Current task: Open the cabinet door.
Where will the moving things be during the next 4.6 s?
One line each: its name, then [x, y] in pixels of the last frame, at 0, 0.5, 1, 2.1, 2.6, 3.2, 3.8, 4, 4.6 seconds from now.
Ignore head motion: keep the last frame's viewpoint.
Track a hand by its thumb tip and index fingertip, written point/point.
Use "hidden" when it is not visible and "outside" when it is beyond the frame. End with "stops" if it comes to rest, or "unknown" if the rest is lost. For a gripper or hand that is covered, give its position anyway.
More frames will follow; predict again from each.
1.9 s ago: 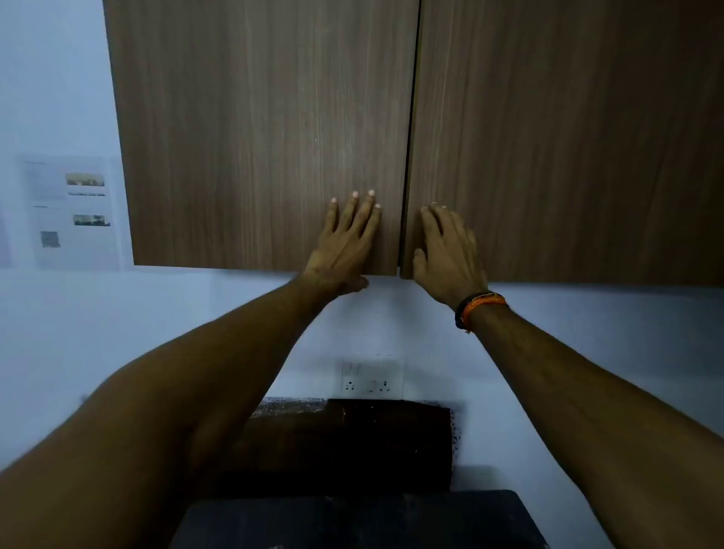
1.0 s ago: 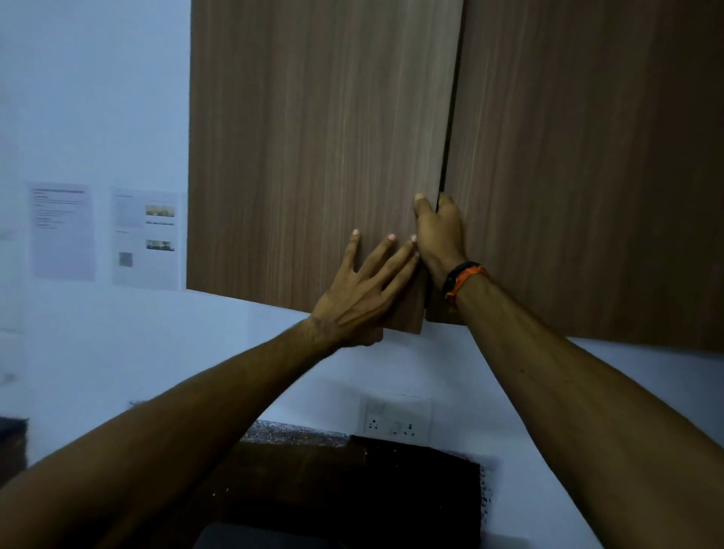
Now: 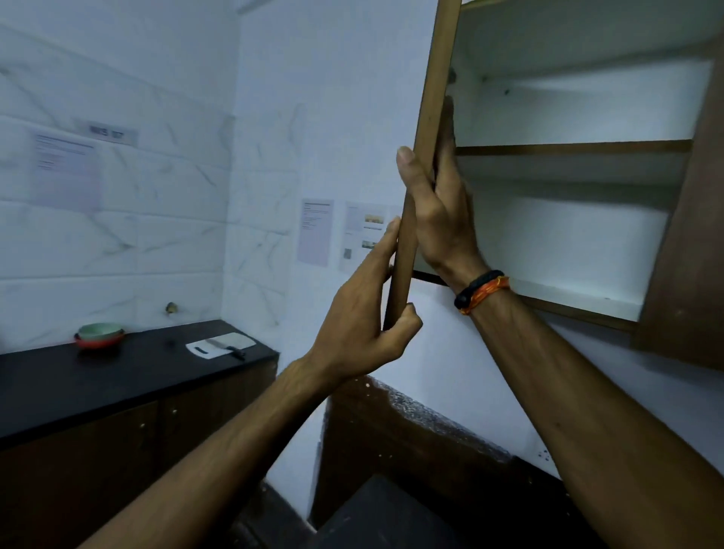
wooden cabinet door: [428, 141] [342, 143] [334, 145] [305, 189] stops
wooden cabinet door: [692, 238] [692, 238] [692, 238] [692, 238] [692, 238] outside outside outside hidden
left hand: [411, 303]/[395, 220] [264, 274]/[257, 216] [234, 265]/[208, 196] [464, 322]/[482, 293] [620, 318]/[606, 279] [670, 319]/[663, 301] outside outside unknown
right hand: [403, 153]/[444, 106] [240, 162]/[293, 99] [209, 163]/[254, 119] [520, 237]/[532, 200] [681, 265]/[721, 203] [658, 264]/outside outside outside unknown

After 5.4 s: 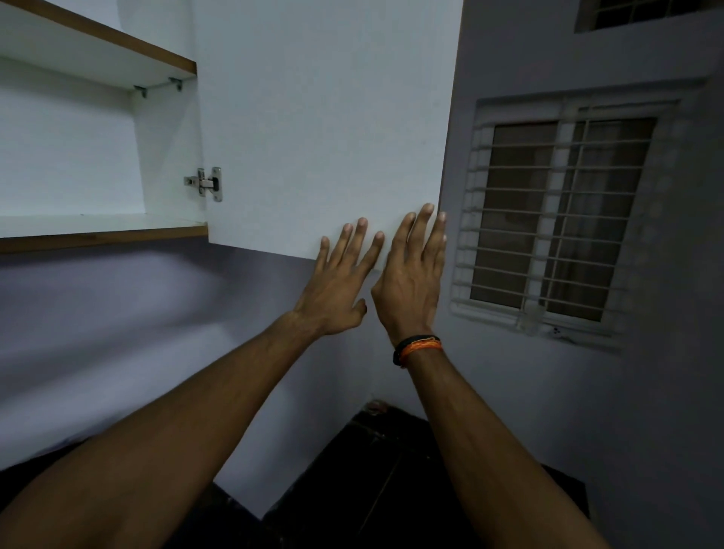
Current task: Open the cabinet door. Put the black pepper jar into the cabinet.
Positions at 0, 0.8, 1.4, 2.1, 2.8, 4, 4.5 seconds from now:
wooden cabinet door: [326, 130] [342, 143] [342, 143] hidden hidden hidden hidden
left hand: [364, 303]/[375, 234] [239, 317]/[231, 251] outside unknown
right hand: [408, 270]/[421, 218] [251, 288]/[256, 241] outside outside unknown

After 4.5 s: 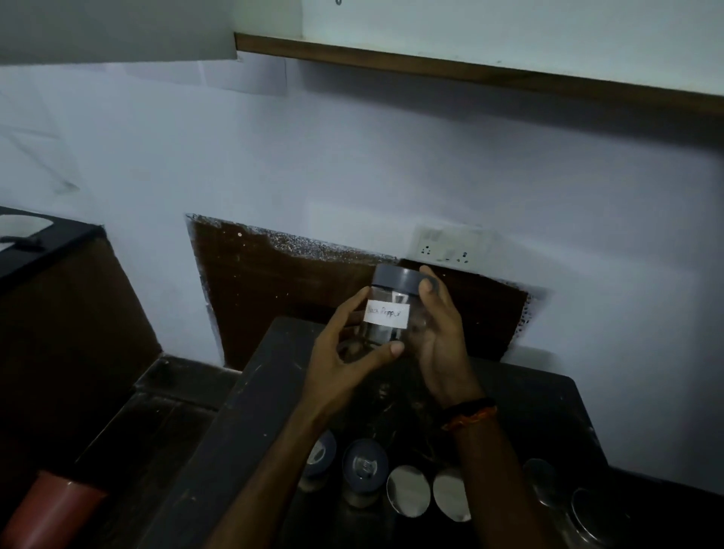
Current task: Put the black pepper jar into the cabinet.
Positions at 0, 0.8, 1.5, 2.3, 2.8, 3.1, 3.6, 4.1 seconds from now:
black pepper jar with grey lid: [395, 309] [414, 217] outside outside outside outside [341, 3] [339, 3]
left hand: [399, 347]/[369, 288] [410, 263]/[383, 192] [438, 29]/outside outside outside outside outside outside
right hand: [418, 284]/[419, 269] [438, 181]/[417, 185] outside outside [430, 25]/[451, 69] [436, 30]/[451, 69] stops

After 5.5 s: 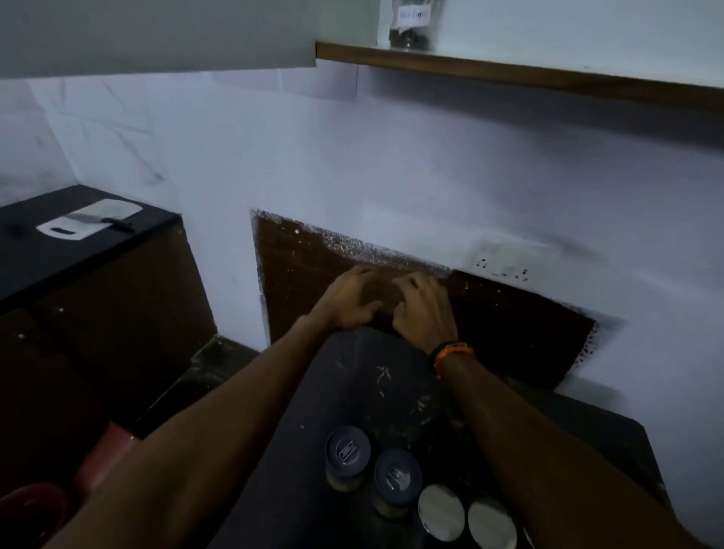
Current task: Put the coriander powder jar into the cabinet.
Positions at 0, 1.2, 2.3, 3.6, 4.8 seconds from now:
garam masala jar with grey lid: [347, 457] [339, 446] [411, 305] [527, 11] [484, 7]
left hand: [376, 308]/[378, 281] [312, 415]/[314, 410] [398, 326]/[387, 304] outside outside
right hand: [402, 308]/[397, 285] [333, 458]/[345, 407] [418, 272]/[417, 264] outside [547, 26]/[558, 69]

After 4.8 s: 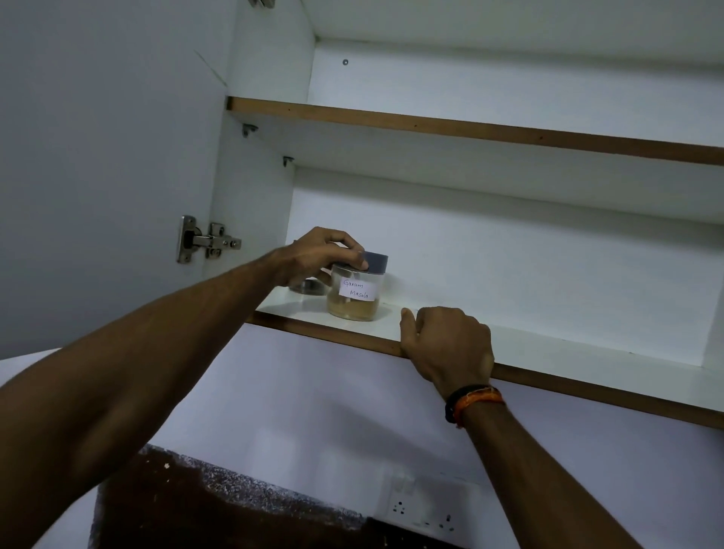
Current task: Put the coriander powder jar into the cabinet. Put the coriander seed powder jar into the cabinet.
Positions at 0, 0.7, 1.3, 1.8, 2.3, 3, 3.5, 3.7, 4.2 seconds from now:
left hand: [361, 267]/[360, 260] [352, 261]/[355, 260] [347, 260]/[351, 257] [346, 260]/[353, 252] [347, 297]/[352, 276] [328, 502]/[342, 452] outside outside outside
right hand: [409, 309]/[425, 340] [414, 313]/[427, 344] [414, 313]/[427, 342] [416, 315]/[430, 343] [412, 313]/[425, 344] [354, 531]/[357, 470] outside outside outside

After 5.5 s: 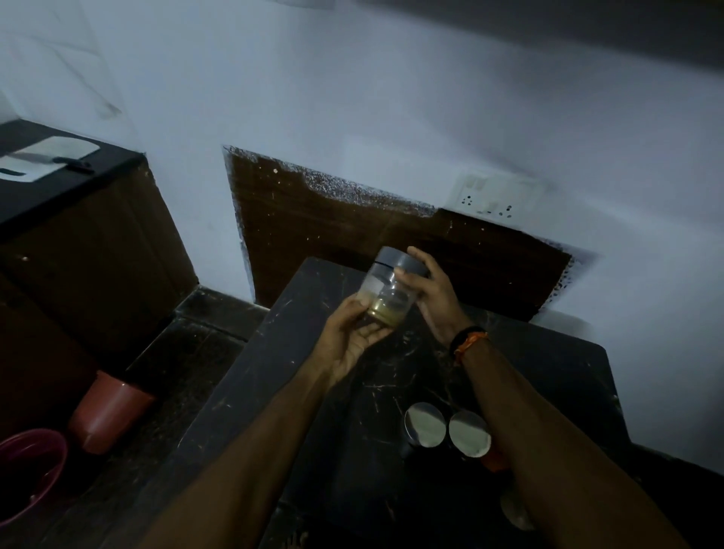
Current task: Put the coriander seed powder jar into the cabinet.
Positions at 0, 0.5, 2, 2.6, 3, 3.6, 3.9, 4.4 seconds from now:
coriander powder jar with grey lid: [393, 288] [420, 256] outside outside outside outside outside outside
left hand: [369, 301]/[377, 293] [398, 280]/[396, 261] outside outside outside outside outside outside
right hand: [393, 275]/[405, 251] [429, 236]/[419, 229] outside outside outside outside outside outside

